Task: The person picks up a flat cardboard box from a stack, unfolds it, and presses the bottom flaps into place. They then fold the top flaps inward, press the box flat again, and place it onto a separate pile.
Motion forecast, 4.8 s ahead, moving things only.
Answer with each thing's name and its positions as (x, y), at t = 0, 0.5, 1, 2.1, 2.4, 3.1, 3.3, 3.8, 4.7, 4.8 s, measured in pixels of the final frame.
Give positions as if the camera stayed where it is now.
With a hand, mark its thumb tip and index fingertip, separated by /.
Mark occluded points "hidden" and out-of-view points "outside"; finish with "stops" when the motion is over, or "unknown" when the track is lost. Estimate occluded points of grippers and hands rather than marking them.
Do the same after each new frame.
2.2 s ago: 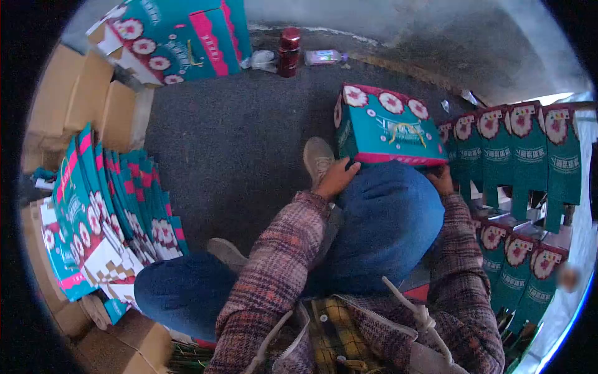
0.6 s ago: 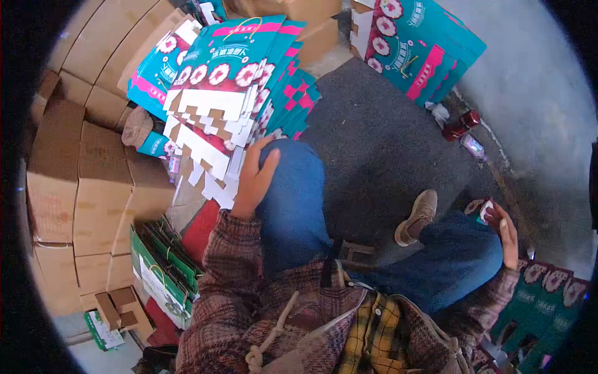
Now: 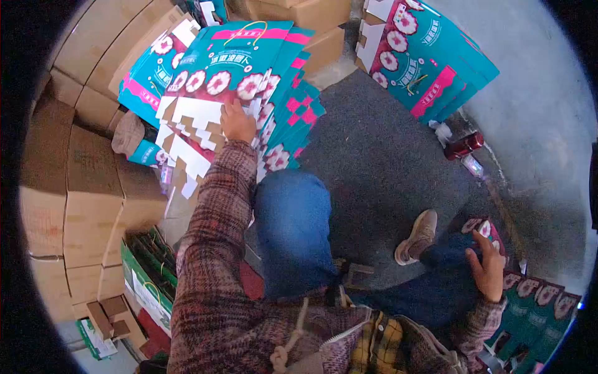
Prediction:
teal and pink cardboard gift box: (220, 75) (220, 76) (223, 72) (329, 86) (335, 86) (367, 88) (380, 94) (408, 133) (378, 183) (374, 187)
left hand: (248, 111)/(236, 97) (250, 110)/(240, 95) (240, 98)/(237, 92) (428, 146)/(423, 140) (443, 139)/(435, 134) (303, 159)/(309, 120) (304, 161)/(316, 128) (362, 181)/(392, 157) (396, 224)/(387, 204) (392, 222)/(383, 204)
right hand: (471, 249)/(478, 229) (465, 244)/(471, 225) (463, 243)/(470, 225) (374, 179)/(358, 156) (383, 154)/(371, 140) (456, 143)/(444, 126) (467, 148)/(457, 127) (523, 184)/(507, 160) (461, 188)/(451, 172) (446, 195)/(441, 185)

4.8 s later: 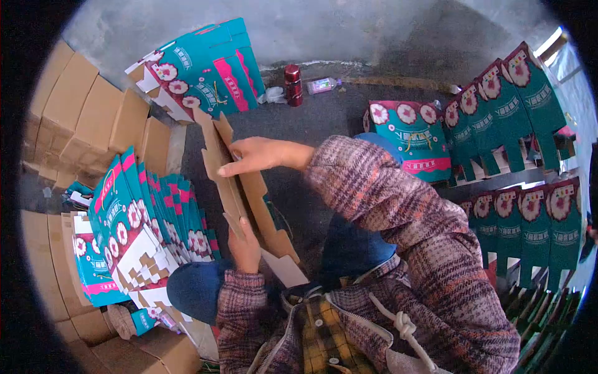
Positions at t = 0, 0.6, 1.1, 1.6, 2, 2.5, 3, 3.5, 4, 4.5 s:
teal and pink cardboard gift box: (248, 194) (235, 199) (229, 192) (242, 180) (248, 180) (248, 180) (246, 173) (248, 172) (250, 178) (242, 178)
left hand: (242, 216)/(234, 210) (232, 218)/(229, 214) (220, 215)/(202, 202) (238, 235)/(227, 214) (246, 236)/(241, 214) (272, 251)/(256, 224) (271, 217)/(257, 199) (278, 217)/(254, 200) (269, 222)/(267, 200) (275, 226)/(264, 212)
right hand: (221, 173)/(239, 159) (228, 178)/(234, 162) (236, 170)/(240, 172) (243, 121)/(252, 123) (249, 117)/(259, 113) (248, 115)/(256, 111) (253, 119)/(258, 115) (259, 119)/(266, 119) (268, 125)/(273, 130) (267, 107)/(267, 111)

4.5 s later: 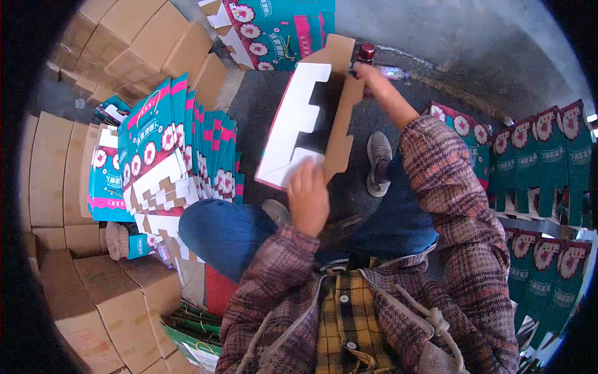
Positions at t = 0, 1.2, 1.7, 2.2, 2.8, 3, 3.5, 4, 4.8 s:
teal and pink cardboard gift box: (306, 123) (282, 143) (281, 144) (291, 160) (272, 128) (288, 151) (304, 167) (307, 159) (296, 161)
left hand: (323, 181)/(317, 163) (291, 187)/(272, 168) (292, 189)/(277, 169) (220, 187)/(237, 181) (217, 178)/(228, 168) (224, 184)/(237, 169) (246, 177)/(245, 180) (249, 170)/(258, 172) (243, 167)/(256, 172)
right hand: (352, 66)/(347, 72) (323, 141)/(298, 121) (325, 144)/(303, 125) (339, 74)/(340, 95) (349, 66)/(340, 80) (333, 88)/(328, 91) (341, 130)/(342, 122) (346, 130)/(353, 120) (340, 127)/(334, 109)

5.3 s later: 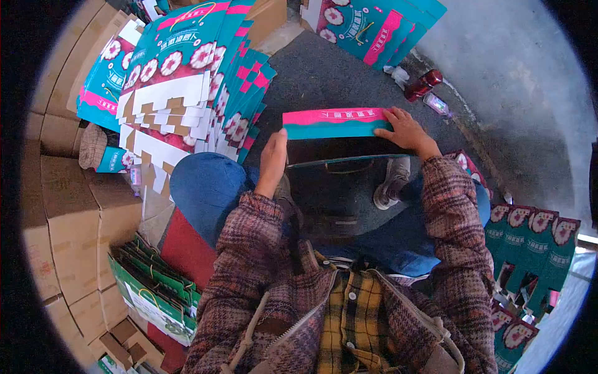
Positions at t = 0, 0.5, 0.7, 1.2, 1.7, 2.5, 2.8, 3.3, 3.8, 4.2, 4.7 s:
teal and pink cardboard gift box: (341, 140) (345, 138) (347, 141) (347, 137) (368, 125) (505, 181) (496, 186) (496, 183) (482, 173) stops
left hand: (283, 128)/(288, 137) (298, 142)/(279, 126) (304, 152)/(293, 134) (297, 136)/(290, 134) (313, 134)/(305, 136) (469, 186)/(470, 172) (478, 189)/(474, 201) (469, 192)/(459, 187) (244, 110)/(246, 98) (198, 101)/(202, 100) (188, 100)/(194, 101)
right hand: (376, 131)/(386, 106) (385, 132)/(386, 106) (404, 118)/(414, 100) (388, 147)/(393, 122) (404, 118)/(415, 106) (491, 235)/(499, 232) (477, 246)/(483, 240) (491, 225)/(501, 223) (460, 188)/(466, 180) (501, 141)/(503, 126) (394, 135)/(389, 116)

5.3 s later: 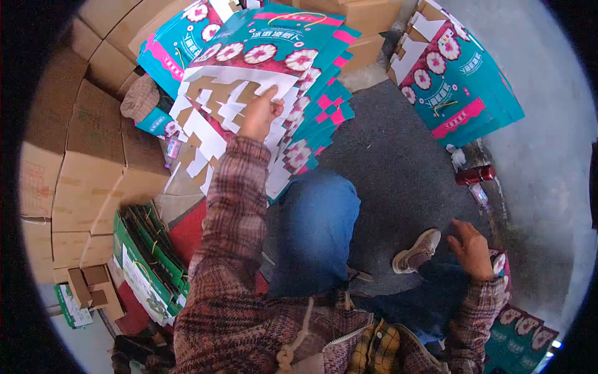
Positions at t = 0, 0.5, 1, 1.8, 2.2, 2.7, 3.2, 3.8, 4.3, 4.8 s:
teal and pink cardboard gift box: (257, 58) (289, 108) (400, 99) (428, 207) (406, 207) (387, 189) (411, 187) (414, 203) stops
left hand: (277, 83)/(278, 90) (371, 194)/(374, 188) (402, 281)/(419, 255) (400, 298)/(411, 272) (388, 274)/(387, 264) (410, 226)/(406, 219) (388, 231)/(404, 203) (391, 270)/(424, 248) (398, 280)/(426, 254) (408, 269)/(410, 253)
right hand: (453, 237)/(457, 219) (397, 190)/(419, 142) (531, 198)/(531, 183) (535, 221)/(536, 203) (510, 190)/(512, 174) (429, 219)/(441, 191) (477, 187)/(471, 182) (475, 185)/(479, 176) (478, 187)/(497, 164) (478, 195)/(478, 188)

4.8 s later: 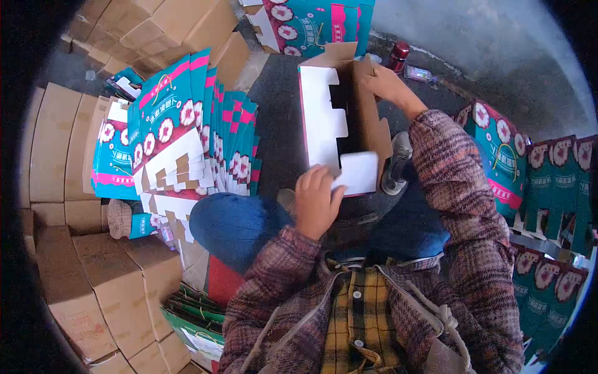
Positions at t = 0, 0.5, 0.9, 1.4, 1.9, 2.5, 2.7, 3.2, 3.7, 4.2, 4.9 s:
teal and pink cardboard gift box: (343, 126) (340, 126) (322, 125) (315, 127) (312, 131) (333, 157) (317, 115) (315, 117) (330, 137) (328, 136) (328, 143)
left hand: (343, 186)/(333, 172) (378, 177)/(366, 155) (299, 180)/(299, 168) (314, 168)/(300, 147) (288, 162)/(265, 144) (263, 157)/(274, 158) (250, 150)/(257, 142) (254, 156)/(262, 151) (281, 153)/(274, 146) (289, 158)/(275, 151) (284, 162)/(274, 154)
right hand: (360, 75)/(363, 69) (360, 72)/(361, 68) (373, 62)/(365, 87) (354, 136)/(339, 109) (352, 115)/(351, 97) (380, 88)/(371, 96) (386, 66)/(369, 79) (386, 89)/(376, 94) (363, 100)/(369, 101) (368, 78)/(367, 92) (367, 124)/(369, 101)

